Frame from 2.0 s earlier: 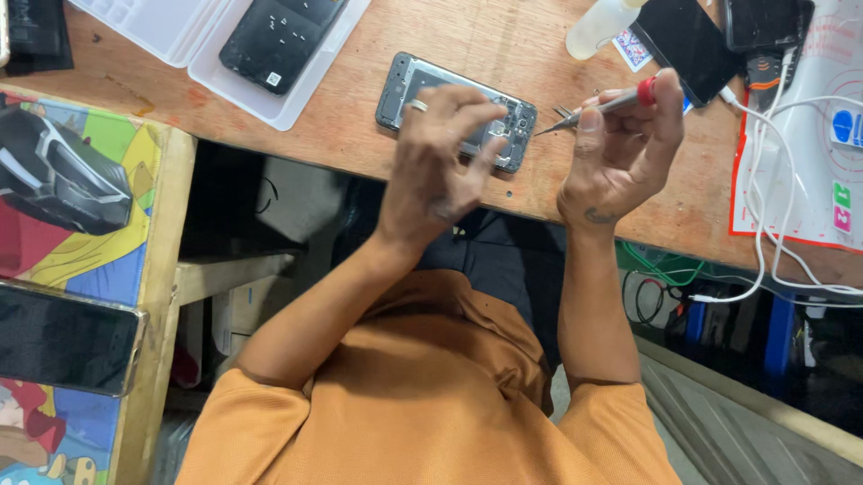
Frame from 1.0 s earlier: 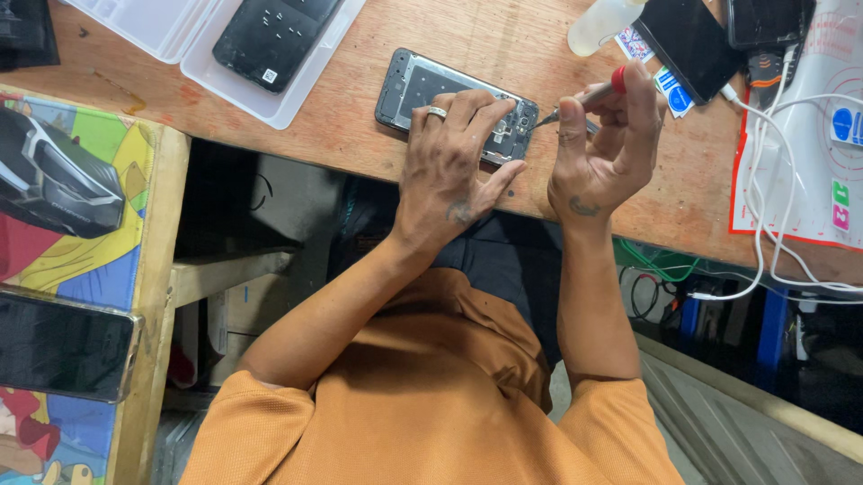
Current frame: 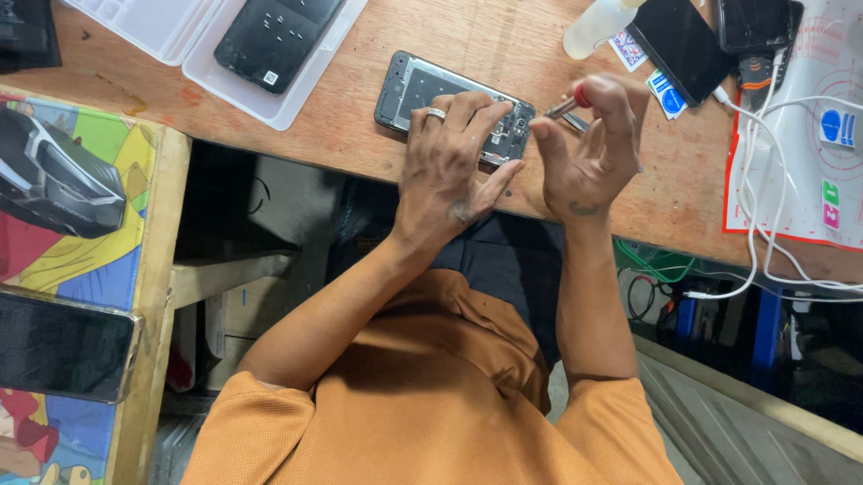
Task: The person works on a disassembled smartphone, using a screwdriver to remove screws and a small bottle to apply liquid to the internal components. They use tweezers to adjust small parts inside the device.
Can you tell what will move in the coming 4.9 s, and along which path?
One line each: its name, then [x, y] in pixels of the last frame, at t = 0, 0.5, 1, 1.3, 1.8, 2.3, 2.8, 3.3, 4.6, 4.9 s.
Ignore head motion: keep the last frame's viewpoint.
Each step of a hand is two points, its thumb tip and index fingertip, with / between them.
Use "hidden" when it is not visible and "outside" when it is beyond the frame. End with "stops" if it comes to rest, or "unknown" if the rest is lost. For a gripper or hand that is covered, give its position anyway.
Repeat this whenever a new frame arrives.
precision screwdriver with red cap: [561, 108] [571, 107] [571, 109] [576, 101] [598, 110] [622, 112] [590, 103] [578, 99] [563, 94] [568, 97]
left hand: [519, 168]/[506, 105] [521, 167]/[508, 104] [507, 151]/[509, 105] [492, 131]/[511, 102] [529, 145]/[523, 132] [336, 27]/[341, 18] [279, 0]/[258, 8] [506, 144]/[500, 120] [513, 160]/[501, 121] [514, 159]/[502, 118]
right hand: [542, 128]/[584, 84] [564, 115]/[605, 70] [554, 111]/[615, 67] [548, 110]/[619, 72] [576, 115]/[670, 86] [606, 115]/[709, 90] [563, 112]/[643, 81] [551, 110]/[627, 68] [531, 99]/[600, 55] [538, 104]/[607, 62]

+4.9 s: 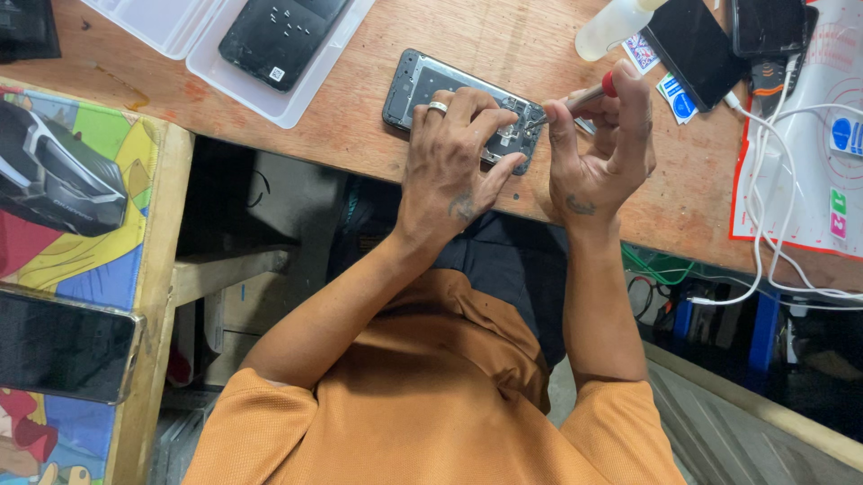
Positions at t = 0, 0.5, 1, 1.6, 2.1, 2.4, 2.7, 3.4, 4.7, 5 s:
precision screwdriver with red cap: [578, 101] [573, 96] [568, 101] [580, 96] [574, 96] [582, 99] [586, 103] [578, 107] [591, 112] [599, 117]
left hand: [522, 162]/[511, 120] [524, 162]/[513, 117] [521, 162]/[511, 119] [521, 161]/[510, 119] [516, 150]/[509, 120] [500, 132]/[509, 119] [514, 142]/[515, 113] [515, 141]/[511, 117] [513, 141]/[515, 119] [522, 141]/[516, 136]
right hand: [548, 107]/[621, 67] [542, 103]/[612, 63] [552, 103]/[604, 53] [558, 103]/[625, 55] [549, 115]/[624, 64] [558, 109]/[638, 64] [563, 111]/[643, 75] [549, 118]/[622, 75] [568, 120]/[649, 90] [581, 125]/[677, 92]

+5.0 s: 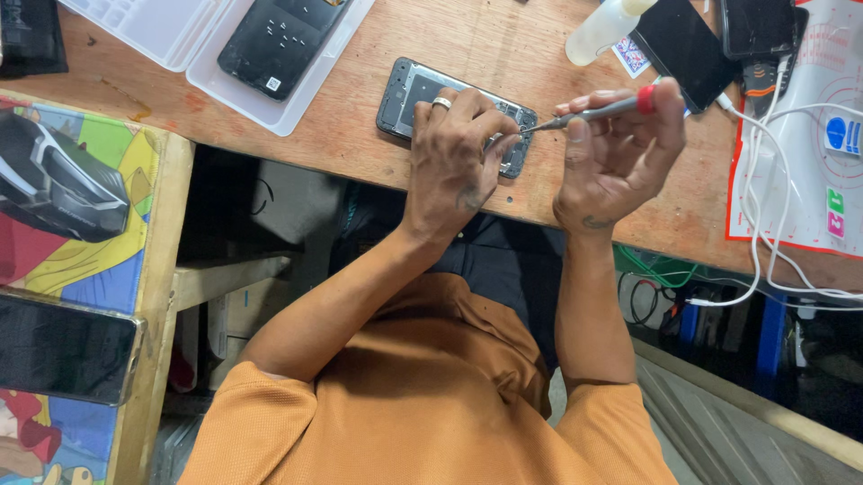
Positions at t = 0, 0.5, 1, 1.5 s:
precision screwdriver with red cap: [593, 113] [611, 108] [603, 101] [593, 93]
left hand: [518, 138]/[512, 133] [293, 16]/[293, 9] [531, 160]/[528, 105] [536, 169]/[520, 94]
right hand: [576, 122]/[670, 86] [592, 117]/[688, 89] [583, 107]/[666, 76] [573, 100]/[647, 65]

